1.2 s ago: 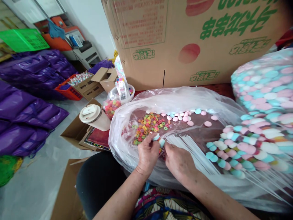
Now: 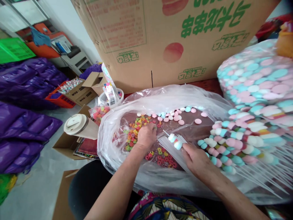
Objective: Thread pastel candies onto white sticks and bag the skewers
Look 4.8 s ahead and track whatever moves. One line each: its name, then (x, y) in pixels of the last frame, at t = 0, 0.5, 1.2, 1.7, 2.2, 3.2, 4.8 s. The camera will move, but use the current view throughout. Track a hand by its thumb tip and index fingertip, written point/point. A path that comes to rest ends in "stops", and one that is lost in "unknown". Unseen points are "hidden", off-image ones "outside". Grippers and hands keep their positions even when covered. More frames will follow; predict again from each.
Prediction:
candy skewer with blue bottom candy: (176, 142) (170, 144) (171, 143) (178, 138) (172, 141) (175, 121) hidden
blue macaron candy: (172, 137) (165, 139) (166, 137) (173, 133) (168, 136) (172, 116) hidden
green candy ring: hidden (157, 133) (159, 130) (169, 129) (164, 132) hidden hidden
left hand: (155, 131)/(158, 132) (159, 133)/(157, 135) (159, 132)/(157, 130) (159, 127)/(160, 127) (161, 132)/(161, 129) (158, 119)/(159, 120) (152, 137)/(150, 134)
right hand: (183, 150)/(183, 156) (178, 152)/(176, 156) (180, 152)/(179, 157) (182, 145)/(185, 153) (180, 148)/(178, 153) (173, 127)/(173, 130) unknown

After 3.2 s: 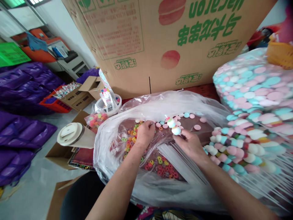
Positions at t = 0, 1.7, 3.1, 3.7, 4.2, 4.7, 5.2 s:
candy skewer with blue bottom candy: (175, 128) hidden (150, 168) (162, 164) outside hidden hidden
blue macaron candy: (172, 123) hidden (148, 155) (149, 153) hidden hidden hidden
pink macaron candy: hidden (149, 146) (139, 149) (146, 147) hidden hidden hidden
left hand: (157, 127)/(158, 127) (152, 148)/(149, 144) (139, 139)/(140, 140) (147, 139)/(147, 148) (155, 141)/(150, 138) (151, 139)/(145, 153) (153, 143)/(154, 145)

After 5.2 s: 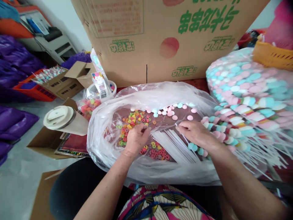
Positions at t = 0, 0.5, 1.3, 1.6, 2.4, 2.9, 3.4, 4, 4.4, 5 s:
white skewer stick: (178, 127) (178, 115) (158, 135) (164, 148) (156, 140) (153, 140) (153, 139) (166, 135) (164, 128) (154, 135)
pale pink macaron candy: hidden hidden (148, 134) (146, 135) (146, 136) (143, 138) (142, 137) (140, 141) (146, 144) (145, 142)
left hand: (148, 129)/(148, 132) (165, 119)/(168, 118) (152, 135)/(150, 129) (150, 138)/(149, 133) (146, 138)/(147, 136) (147, 141)/(144, 137) (145, 140)/(143, 135) (145, 142)/(141, 141) (151, 149)/(150, 143) (152, 148)/(147, 140)
right hand: (178, 126)/(182, 134) (174, 116)/(173, 118) (147, 134)/(146, 133) (152, 136)/(148, 133) (153, 145)/(141, 142) (147, 140)/(144, 138) (148, 141)/(147, 145) (178, 113)/(168, 117) (171, 119)/(170, 112) (150, 142)/(150, 143)

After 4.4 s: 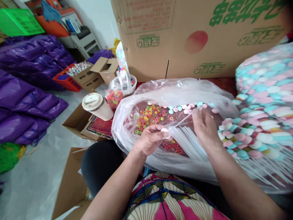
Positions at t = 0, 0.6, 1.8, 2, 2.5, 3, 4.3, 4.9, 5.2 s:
white skewer stick: (182, 120) (172, 125) (168, 133) (168, 135) (172, 131) (167, 132) (173, 129) (175, 127) (177, 128)
pale pink macaron candy: (165, 131) (163, 130) (161, 128) (159, 129) (173, 131) (168, 134) (175, 130) (177, 128) (179, 129)
red candy ring: hidden hidden hidden hidden hidden (156, 124) (172, 126) (174, 124) (176, 126)
left hand: (170, 135)/(167, 131) (171, 135)/(165, 128) (162, 132)/(162, 127) (162, 134)/(162, 129) (158, 120)/(158, 121) (158, 126)/(156, 125) (160, 127)/(159, 128) (165, 139)/(165, 136) (156, 129)/(155, 130)
right hand: (192, 112)/(190, 106) (168, 130)/(167, 132) (172, 138)/(167, 136) (175, 140)/(170, 141) (179, 133)/(177, 139) (174, 138)/(170, 140) (175, 135)/(174, 142) (181, 130)/(180, 138) (183, 133)/(180, 140)

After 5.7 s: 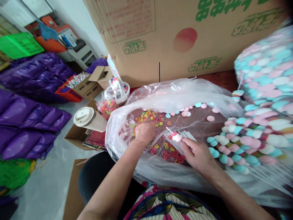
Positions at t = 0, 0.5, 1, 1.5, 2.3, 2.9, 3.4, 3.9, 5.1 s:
white skewer stick: (176, 136) (170, 139) (189, 109) (176, 121) (164, 128) (170, 141) (165, 142) (153, 143) (164, 145)
pale pink macaron candy: (177, 137) (171, 140) (189, 110) (176, 122) (164, 128) (172, 142) (166, 142) (154, 144) (166, 146)
pale blue macaron candy: hidden hidden hidden (167, 128) (156, 134) (155, 133) (157, 136) hidden (158, 141)
red candy ring: (174, 134) (167, 137) (187, 107) (174, 118) (162, 124) (167, 140) hidden hidden hidden
yellow candy ring: hidden (161, 133) (186, 105) (173, 115) (161, 122) (164, 138) (161, 139) hidden hidden
left hand: (156, 128)/(156, 129) (162, 132)/(159, 132) (168, 116)/(170, 115) (165, 127)/(165, 128) (159, 137)/(162, 134) (158, 134)/(155, 130) (156, 140)/(158, 132) (147, 132)/(149, 130) (153, 139)/(151, 136)
right hand: (181, 142)/(180, 150) (176, 145)/(172, 147) (186, 114)/(185, 115) (174, 126)/(171, 126) (157, 135)/(160, 131) (179, 148)/(176, 152) (174, 150)/(169, 151) (160, 148)/(156, 153) (171, 150)/(169, 154)

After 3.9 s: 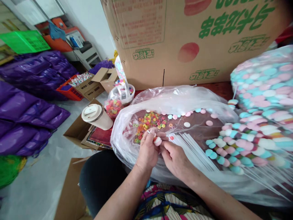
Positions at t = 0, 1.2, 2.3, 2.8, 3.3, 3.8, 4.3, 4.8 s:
white skewer stick: (157, 141) (166, 144) (169, 143) (167, 144) (166, 141) (173, 137) (184, 118) (181, 122)
pale pink macaron candy: (158, 141) (168, 145) (170, 145) (169, 145) (167, 143) (174, 139) (185, 119) (182, 125)
pale blue macaron candy: hidden (160, 140) (163, 139) (163, 140) (161, 137) (172, 125) (181, 115) (180, 118)
left hand: (153, 129)/(153, 128) (156, 137)/(154, 135) (149, 134)/(150, 134) (157, 136)/(155, 133) (159, 129)/(157, 130) (172, 126)/(173, 132) (170, 120)/(174, 118) (182, 137)/(178, 134)
right hand: (163, 145)/(160, 150) (173, 149)/(170, 153) (173, 148)/(174, 156) (174, 151)/(172, 155) (172, 149)/(168, 152) (177, 142)/(171, 142) (185, 123)/(185, 125) (180, 132)/(181, 138)

